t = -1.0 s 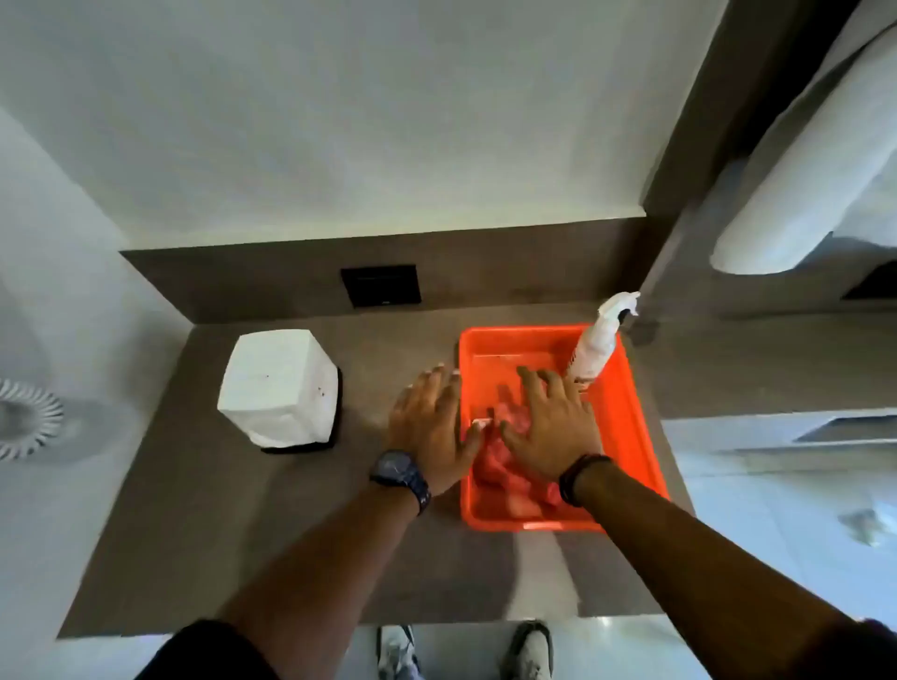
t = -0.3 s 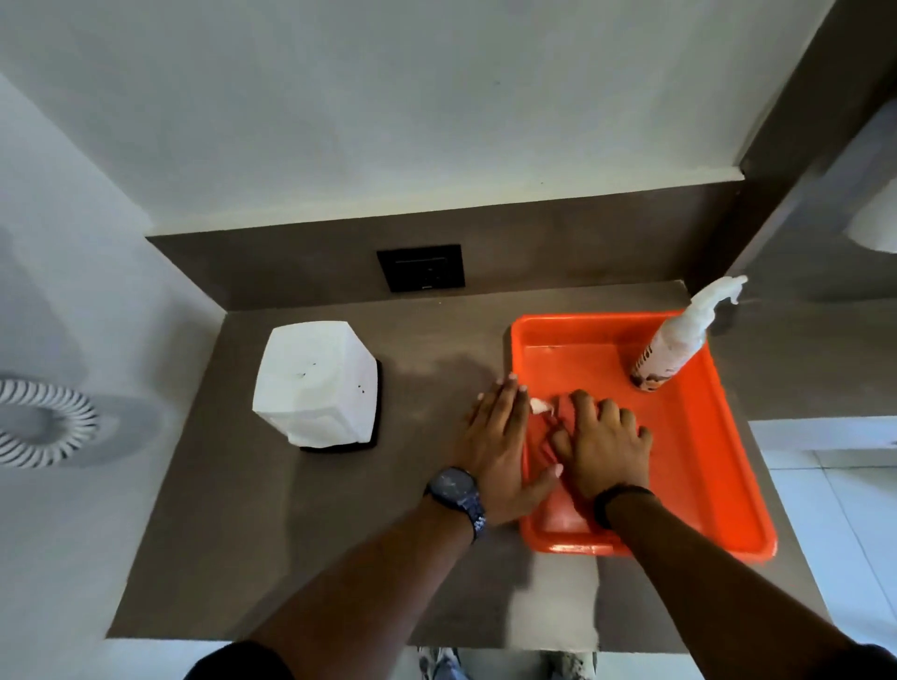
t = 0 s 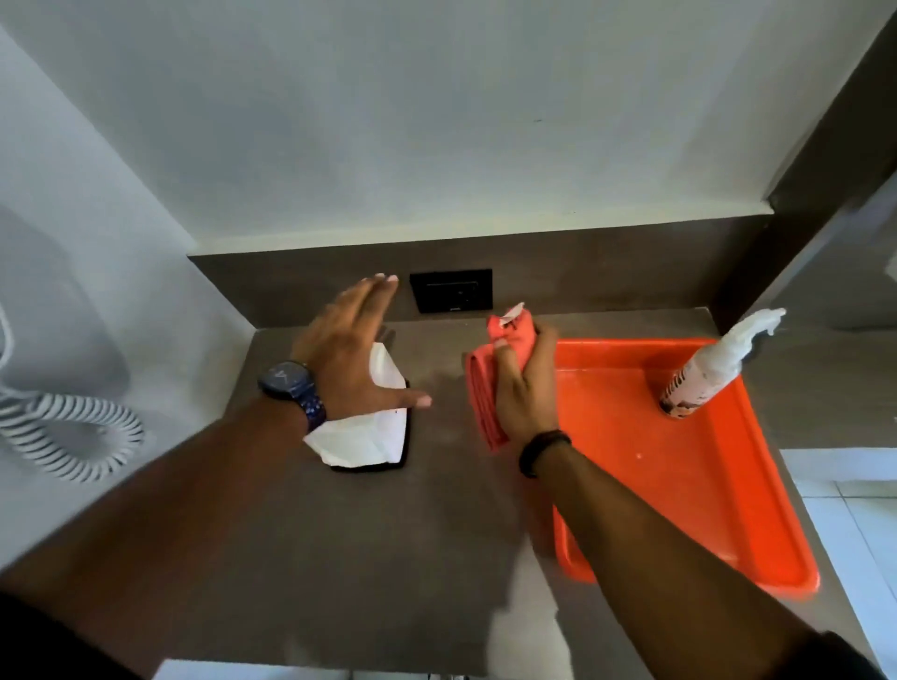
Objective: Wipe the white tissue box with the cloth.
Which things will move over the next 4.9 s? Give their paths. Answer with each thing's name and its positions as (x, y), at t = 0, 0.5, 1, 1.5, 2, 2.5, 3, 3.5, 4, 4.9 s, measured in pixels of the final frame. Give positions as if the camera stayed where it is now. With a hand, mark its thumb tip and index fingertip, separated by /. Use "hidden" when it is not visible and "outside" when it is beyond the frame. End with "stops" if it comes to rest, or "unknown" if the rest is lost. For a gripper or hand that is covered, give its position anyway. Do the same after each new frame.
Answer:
pink-red cloth: (493, 372) (393, 402) (386, 394) (389, 400) (382, 398) (323, 366) (335, 365) (335, 368) (443, 357) (443, 389)
white tissue box: (364, 414) (350, 405) (349, 403) (349, 403) (344, 404) (331, 413) (340, 409) (340, 410) (366, 397) (358, 403)
left hand: (431, 398)/(393, 278) (369, 441)/(368, 333) (375, 441)/(372, 342) (372, 439)/(367, 337) (369, 438)/(365, 325) (331, 451)/(333, 343) (332, 438)/(328, 341) (336, 437)/(330, 344) (326, 453)/(362, 325) (356, 450)/(384, 326)
right hand: (502, 344)/(510, 328) (403, 363)/(405, 353) (392, 365)/(398, 355) (401, 358)/(400, 360) (404, 356)/(390, 361) (305, 381)/(323, 346) (327, 373)/(333, 340) (331, 382)/(333, 347) (444, 340)/(451, 319) (438, 350)/(450, 342)

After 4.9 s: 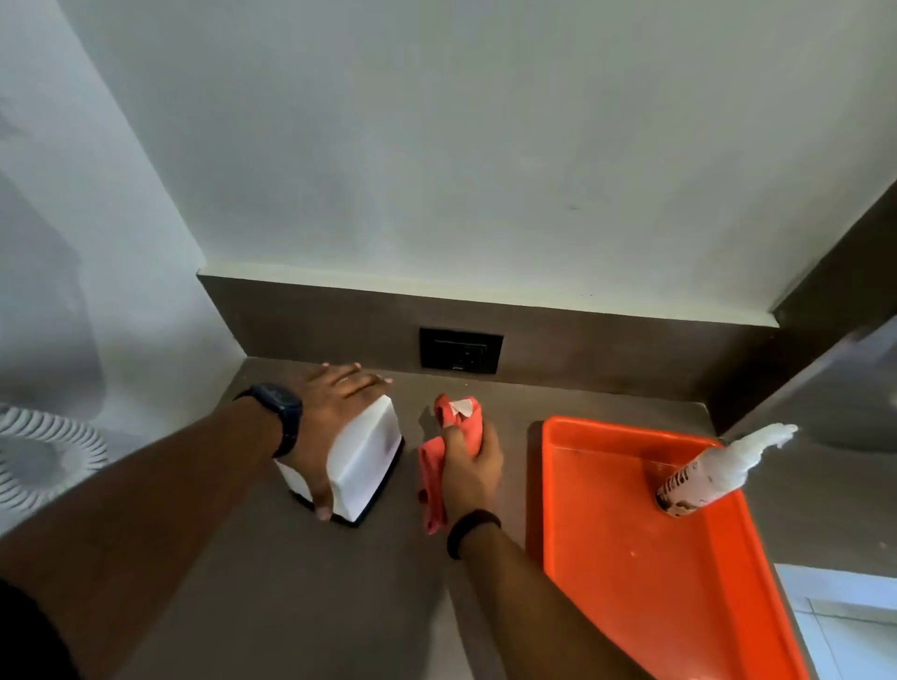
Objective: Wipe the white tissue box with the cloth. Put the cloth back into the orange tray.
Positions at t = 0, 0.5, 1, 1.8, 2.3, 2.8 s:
pink-red cloth: (444, 456) (365, 451) (369, 459) (366, 461) (513, 399) (595, 552)
left hand: (340, 511)/(388, 378) (351, 498)/(388, 398) (345, 494)/(386, 385) (347, 495)/(386, 379) (438, 493)/(444, 369) (574, 590)/(567, 471)
right hand: (442, 412)/(454, 404) (386, 414)/(393, 400) (397, 413)/(402, 404) (400, 408)/(399, 403) (536, 348)/(522, 340) (587, 540)/(591, 505)

